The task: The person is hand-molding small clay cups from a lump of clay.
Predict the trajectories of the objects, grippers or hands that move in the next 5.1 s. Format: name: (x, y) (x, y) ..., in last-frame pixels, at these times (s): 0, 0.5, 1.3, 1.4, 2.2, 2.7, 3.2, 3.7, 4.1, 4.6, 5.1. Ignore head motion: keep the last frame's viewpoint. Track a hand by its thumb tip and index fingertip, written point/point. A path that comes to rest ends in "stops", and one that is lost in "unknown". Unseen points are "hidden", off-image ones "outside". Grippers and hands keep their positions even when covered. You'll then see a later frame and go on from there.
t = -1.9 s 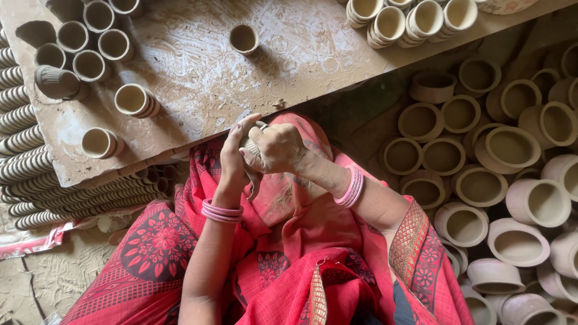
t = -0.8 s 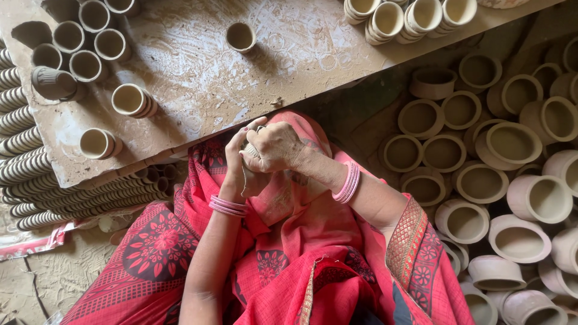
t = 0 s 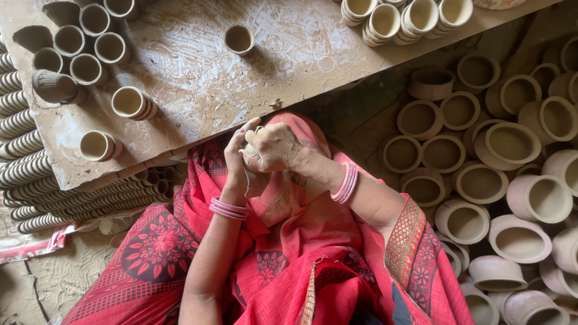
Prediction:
small ribbed clay cup: (253, 152) (251, 146) (253, 146) (253, 146) (256, 147) (253, 146) (256, 144) (255, 147) (257, 145) stops
clay-covered sanding sheet: (254, 179) (247, 151) (253, 165) (254, 166) (257, 174) (251, 161) (261, 172) (256, 174) (256, 173) (258, 169) (261, 169)
left hand: (240, 132)/(256, 118) (238, 132)/(229, 109) (240, 130)/(242, 111) (239, 128)/(243, 110) (241, 131)/(252, 112) (240, 132)/(236, 109) (251, 135)/(247, 113) (241, 131)/(252, 110) (243, 130)/(252, 109) (243, 131)/(242, 109) (255, 133)/(246, 110)
right hand: (243, 154)/(255, 143) (247, 141)/(251, 148) (247, 137)/(258, 145) (247, 139)/(258, 142) (243, 148)/(257, 136) (247, 140)/(253, 141) (254, 136)/(259, 141) (245, 144)/(258, 136) (246, 144)/(254, 130) (254, 132)/(254, 112) (252, 131)/(254, 133)

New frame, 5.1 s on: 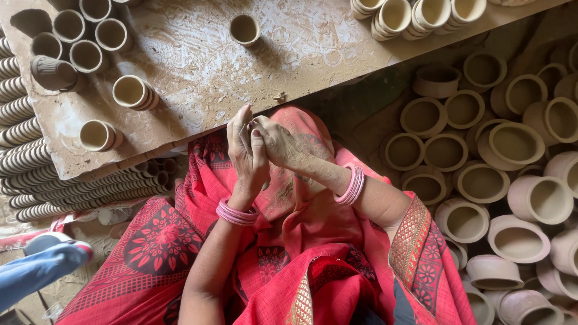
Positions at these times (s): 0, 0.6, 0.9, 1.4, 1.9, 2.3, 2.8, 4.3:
clay-covered sanding sheet: (260, 167) (258, 167) (259, 168) (259, 171) (260, 171) (260, 170) (252, 144) hidden
left hand: (254, 131)/(245, 107) (248, 131)/(245, 109) (248, 132)/(245, 109) (247, 130)/(245, 110) (248, 129)/(245, 109) (238, 125)/(243, 108) (245, 140)/(234, 110) (252, 137)/(254, 115)
right hand: (252, 128)/(254, 130) (251, 134)/(258, 109) (253, 136)/(258, 110) (257, 139)/(256, 114) (254, 140)/(259, 119) (243, 140)/(254, 109) (247, 137)/(248, 124) (260, 145)/(256, 137)

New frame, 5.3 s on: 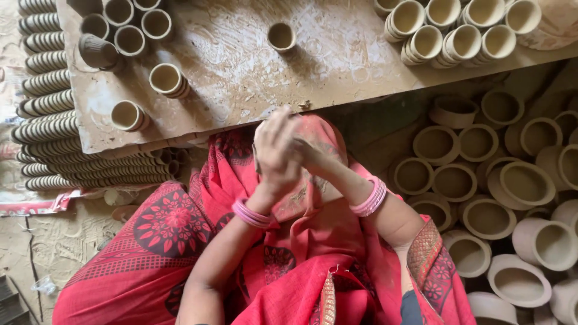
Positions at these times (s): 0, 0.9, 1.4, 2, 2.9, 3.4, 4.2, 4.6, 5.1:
small ribbed clay cup: hidden (280, 166) (317, 127) (323, 125) (318, 132) (325, 133) (324, 132) (312, 134) (320, 130)
clay-covered sanding sheet: hidden (279, 147) (298, 154) (325, 164) (281, 147) (276, 149) (283, 151) (276, 147) (245, 117)
left hand: (275, 134)/(280, 110) (275, 123)/(292, 115) (263, 119)/(262, 95) (319, 141)/(324, 135) (323, 153)/(317, 129) (318, 148)/(311, 128) (321, 153)/(320, 138) (316, 152)/(312, 133) (249, 119)/(256, 104)
right hand: (279, 140)/(278, 135) (274, 163)/(279, 157) (324, 106)/(305, 121) (327, 114)/(315, 117) (327, 116)/(308, 129) (332, 118)/(316, 126) (325, 122)/(318, 124) (309, 132)/(306, 127) (302, 140)/(313, 118)

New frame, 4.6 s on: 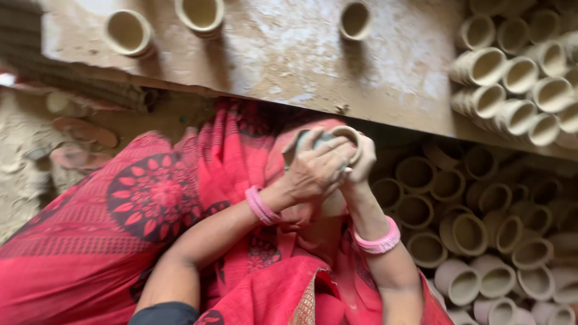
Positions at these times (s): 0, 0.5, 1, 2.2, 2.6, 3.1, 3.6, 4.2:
small ribbed clay cup: (345, 146) (359, 149) (349, 147) (339, 141) (341, 141) (338, 134) (347, 142) (346, 141)
clay-covered sanding sheet: (305, 147) (304, 116) (316, 158) (326, 152) (328, 154) (323, 144) (325, 148) (332, 156)
left hand: (346, 172)/(353, 152) (309, 123)/(322, 105) (348, 174)/(351, 159) (343, 162)/(348, 154) (349, 169)/(351, 158) (344, 160)/(344, 148) (346, 157)/(351, 145) (347, 167)/(353, 160)
right hand: (345, 144)/(340, 134) (333, 150)/(357, 133) (365, 137)/(345, 134) (351, 125)/(337, 134) (351, 129)/(333, 134) (353, 120)/(336, 130) (362, 132)/(347, 129) (360, 129)/(347, 130)

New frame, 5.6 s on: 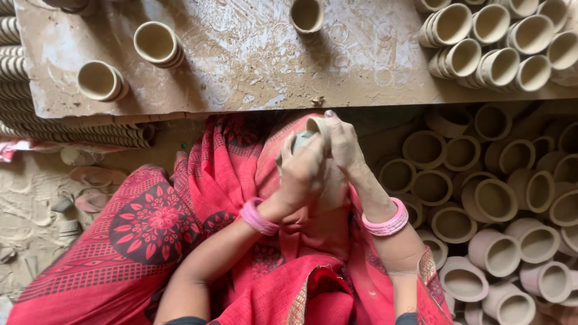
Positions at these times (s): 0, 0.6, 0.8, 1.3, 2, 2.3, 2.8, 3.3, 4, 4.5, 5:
small ribbed clay cup: (319, 134) (316, 133) (329, 125) (321, 111) (309, 120) (316, 122) (348, 136) (334, 123) (347, 128) (329, 121) (327, 115)
clay-covered sanding sheet: (299, 144) (296, 144) (296, 134) (270, 110) (290, 112) (266, 108) (244, 98) (257, 104) (268, 104) stops
left hand: (321, 152)/(323, 139) (313, 149)/(321, 142) (317, 151)/(327, 136) (255, 104)/(259, 76) (278, 115)/(284, 83) (257, 114)/(251, 80) (225, 103)/(238, 75) (243, 107)/(254, 74) (252, 105)/(269, 81) (253, 105)/(268, 78) (252, 104)/(266, 75)
right hand: (332, 117)/(317, 127) (327, 120)/(317, 119) (342, 106)/(323, 116) (313, 119)/(328, 95) (319, 129)/(321, 113) (318, 128)/(331, 110) (367, 105)/(328, 122) (360, 103)/(329, 106) (361, 107)/(332, 109) (357, 115)/(328, 100) (363, 106)/(325, 102)

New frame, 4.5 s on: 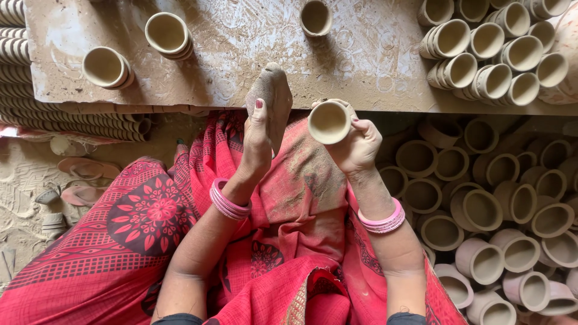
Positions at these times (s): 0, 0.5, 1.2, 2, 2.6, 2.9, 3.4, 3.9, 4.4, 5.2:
small ribbed clay cup: (330, 123) (329, 117) (347, 124) (327, 112) (329, 102) (322, 105) (311, 110) (294, 126) (278, 138) (307, 128)
clay-covered sanding sheet: (273, 103) (272, 101) (294, 128) (293, 126) (280, 108) (290, 115) (293, 123) (273, 117) (263, 110) (272, 111)
left hand: (259, 101)/(273, 77) (257, 101)/(271, 73) (328, 144)/(335, 116) (286, 111)/(303, 96) (273, 101)/(286, 81) (285, 107)/(297, 87) (302, 129)/(289, 98) (279, 122)/(270, 92) (259, 108)/(257, 82) (254, 97)/(273, 75)
right hand: (358, 118)/(330, 102) (364, 110)/(327, 104) (371, 103)/(343, 109) (356, 100)/(328, 98) (354, 101)/(325, 100) (343, 106)/(329, 102) (313, 135)/(309, 122) (297, 149)/(294, 135) (289, 156)/(283, 145) (326, 125)/(308, 113)

